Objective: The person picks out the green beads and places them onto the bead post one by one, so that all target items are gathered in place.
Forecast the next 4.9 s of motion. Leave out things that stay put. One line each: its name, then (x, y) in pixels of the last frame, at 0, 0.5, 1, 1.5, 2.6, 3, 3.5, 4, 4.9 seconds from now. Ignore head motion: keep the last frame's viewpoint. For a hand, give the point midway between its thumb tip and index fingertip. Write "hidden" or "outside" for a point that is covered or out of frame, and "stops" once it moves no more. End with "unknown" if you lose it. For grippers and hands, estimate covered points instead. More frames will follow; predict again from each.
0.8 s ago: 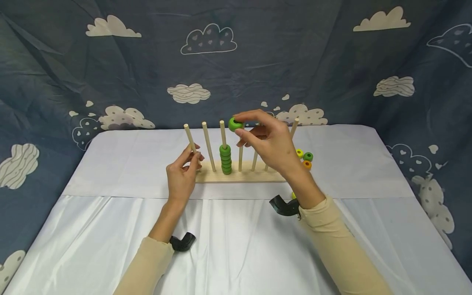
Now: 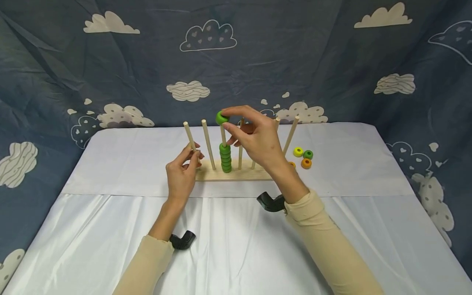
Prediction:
green wooden bead: (223, 118) (222, 125) (224, 142) stops
right hand: (230, 122) (230, 126) (242, 128) (259, 128) (292, 127) (299, 128) (314, 128) (324, 133) (316, 151)

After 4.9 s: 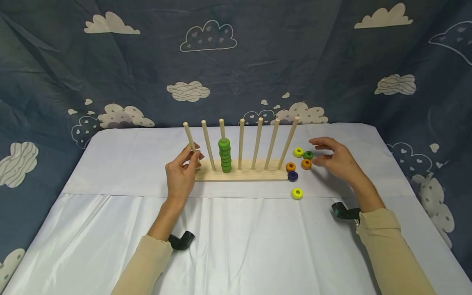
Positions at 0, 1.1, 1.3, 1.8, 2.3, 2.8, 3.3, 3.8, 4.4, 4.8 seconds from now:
green wooden bead: (308, 155) (306, 156) (308, 153) (309, 143) (310, 130) (310, 121) (304, 114) (292, 116) (266, 120) (254, 123)
right hand: (316, 151) (311, 153) (312, 150) (311, 142) (313, 130) (315, 120) (310, 114) (298, 116) (273, 123) (260, 126)

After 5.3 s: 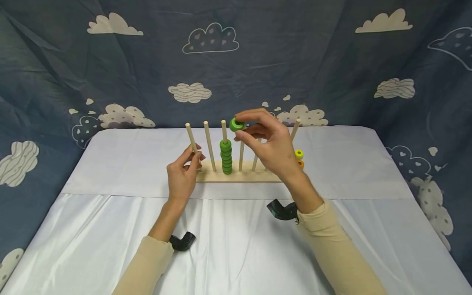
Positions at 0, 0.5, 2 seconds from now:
green wooden bead: (237, 125) (227, 121) (225, 138)
right hand: (244, 129) (235, 125) (269, 125)

